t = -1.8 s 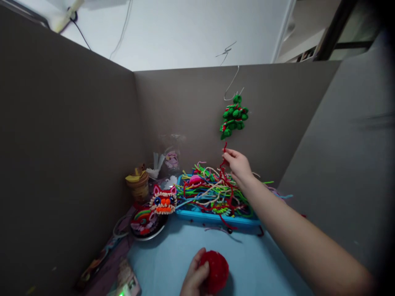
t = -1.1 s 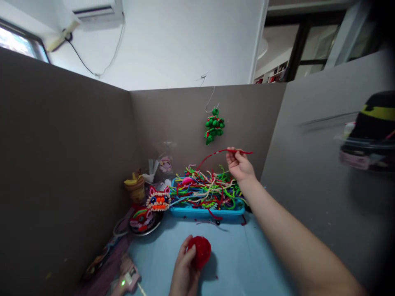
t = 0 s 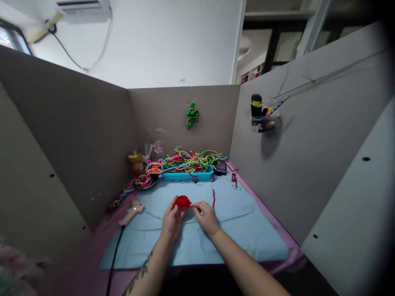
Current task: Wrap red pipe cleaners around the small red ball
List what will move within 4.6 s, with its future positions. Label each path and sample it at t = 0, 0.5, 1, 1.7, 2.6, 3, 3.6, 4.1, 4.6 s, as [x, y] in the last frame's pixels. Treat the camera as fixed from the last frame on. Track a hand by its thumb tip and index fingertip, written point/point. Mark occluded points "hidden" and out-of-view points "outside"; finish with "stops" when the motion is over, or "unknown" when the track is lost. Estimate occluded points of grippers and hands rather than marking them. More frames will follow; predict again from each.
left hand: [180, 204]/[177, 196] [184, 207]/[178, 198] [185, 207]/[180, 198] [188, 209]/[182, 198] [185, 208]/[179, 199] [185, 208]/[179, 198] [185, 209]/[179, 199] [181, 206]/[177, 200] [178, 207]/[174, 196]
right hand: [195, 206]/[191, 207] [196, 208]/[191, 209] [195, 210]/[192, 213] [195, 208]/[190, 209] [194, 208]/[191, 208] [195, 208]/[191, 209] [192, 210]/[189, 212] [190, 212]/[186, 213] [193, 212]/[192, 210]

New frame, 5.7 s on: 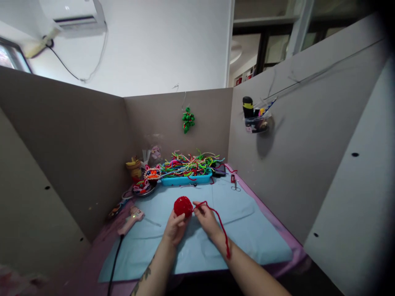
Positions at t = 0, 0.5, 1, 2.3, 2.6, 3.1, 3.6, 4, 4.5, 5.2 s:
small red ball: [183, 207] [188, 209] [189, 211] [190, 214] [190, 214] [190, 215] [189, 215] [186, 209] [187, 214] [191, 218]
red pipe cleaner: [218, 216] [218, 215] [212, 196] [193, 188] [192, 188] [191, 189] [185, 193] [191, 194] [174, 203] [172, 220]
left hand: [185, 214]/[183, 201] [194, 217]/[184, 201] [194, 215]/[185, 202] [192, 217]/[181, 201] [192, 216]/[180, 202] [191, 215]/[179, 201] [189, 216]/[177, 201] [190, 213]/[178, 200] [193, 216]/[186, 202] [195, 218]/[194, 214]
right hand: [194, 208]/[192, 205] [197, 208]/[197, 207] [196, 208]/[196, 207] [197, 207]/[201, 211] [198, 209]/[202, 212] [199, 210]/[201, 213] [197, 211]/[200, 214] [190, 213]/[192, 212] stops

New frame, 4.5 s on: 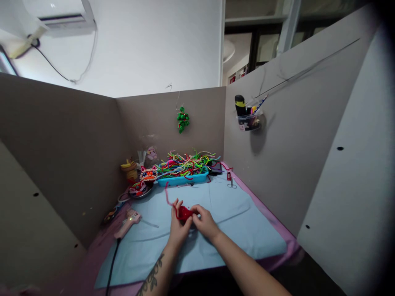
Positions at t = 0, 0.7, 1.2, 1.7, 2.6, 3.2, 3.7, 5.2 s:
small red ball: [185, 214] [188, 217] [189, 219] [190, 220] [192, 222] [192, 222] [192, 222] [191, 214]
red pipe cleaner: [171, 204] [169, 221] [163, 216] [163, 216] [164, 223] [164, 222] [164, 221] [177, 228]
left hand: [190, 216]/[183, 202] [192, 218]/[191, 213] [188, 213]/[188, 218] [188, 212]/[188, 219] [191, 214]/[189, 222] [191, 214]/[189, 223] [191, 214]/[190, 222] [193, 220]/[188, 206]

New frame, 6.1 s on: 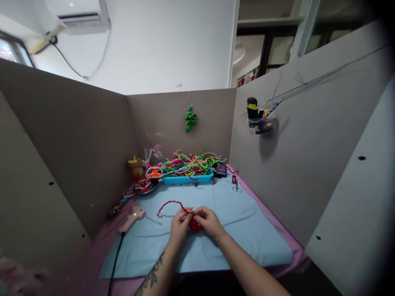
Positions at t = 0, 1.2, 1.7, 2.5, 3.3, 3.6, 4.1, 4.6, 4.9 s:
small red ball: [194, 223] [192, 211] [188, 212] [189, 212] [187, 211] [189, 213] [193, 216] [193, 209] [192, 209]
red pipe cleaner: [173, 201] [209, 186] [206, 203] [213, 215] [212, 216] [214, 210] [217, 206] [218, 209] [218, 210]
left hand: [192, 214]/[194, 213] [188, 208]/[187, 203] [182, 206]/[185, 202] [189, 210]/[186, 201] [187, 209]/[184, 201] [189, 210]/[186, 202] [190, 211]/[190, 204] [193, 212]/[186, 202] [193, 213]/[185, 201]
right hand: [193, 218]/[195, 217] [200, 209]/[200, 203] [198, 213]/[199, 209] [198, 215]/[201, 208] [197, 217]/[197, 213] [198, 211]/[200, 212] [200, 211]/[202, 210] stops

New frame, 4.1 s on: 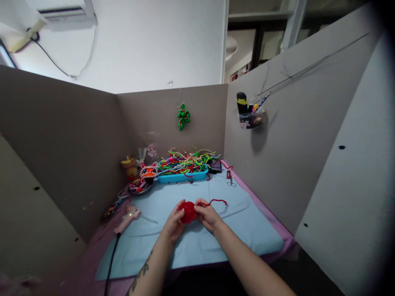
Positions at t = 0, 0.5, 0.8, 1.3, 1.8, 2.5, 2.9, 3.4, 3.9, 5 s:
small red ball: [188, 212] [188, 205] [187, 206] [186, 205] [181, 206] [177, 199] [181, 205] stops
red pipe cleaner: [211, 201] [213, 205] [212, 205] [211, 206] [203, 203] [194, 220] [193, 229] [191, 232] [191, 236] [190, 229]
left hand: [185, 208]/[185, 201] [188, 209]/[181, 199] [188, 209]/[180, 199] [185, 207]/[180, 197] [179, 204]/[175, 199] [176, 198]/[172, 192] [178, 203]/[176, 196] [180, 205]/[177, 197] [181, 206]/[179, 199] [181, 206]/[181, 198]
right hand: [194, 207]/[197, 207] [195, 204]/[199, 205] [194, 206]/[198, 206] [192, 208]/[197, 208] [207, 196]/[208, 197] [197, 204]/[195, 201] [195, 208]/[189, 206] [192, 213]/[185, 213] [193, 212]/[189, 214] [194, 210]/[190, 212]

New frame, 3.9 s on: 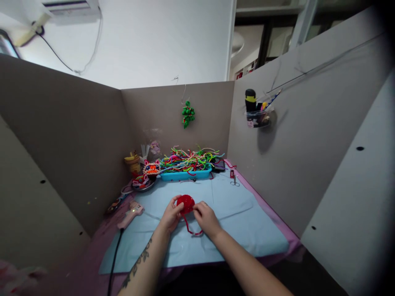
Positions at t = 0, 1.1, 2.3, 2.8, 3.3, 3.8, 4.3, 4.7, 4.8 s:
red pipe cleaner: [193, 234] [192, 227] [193, 225] [193, 227] [195, 226] [196, 221] [194, 221] [190, 217] [191, 215]
left hand: [184, 203]/[182, 196] [184, 203]/[184, 196] [184, 201]/[181, 194] [184, 202]/[182, 194] [185, 203]/[180, 194] [186, 203]/[181, 195] [191, 203]/[179, 191] [184, 199]/[174, 193] [184, 199]/[174, 193]

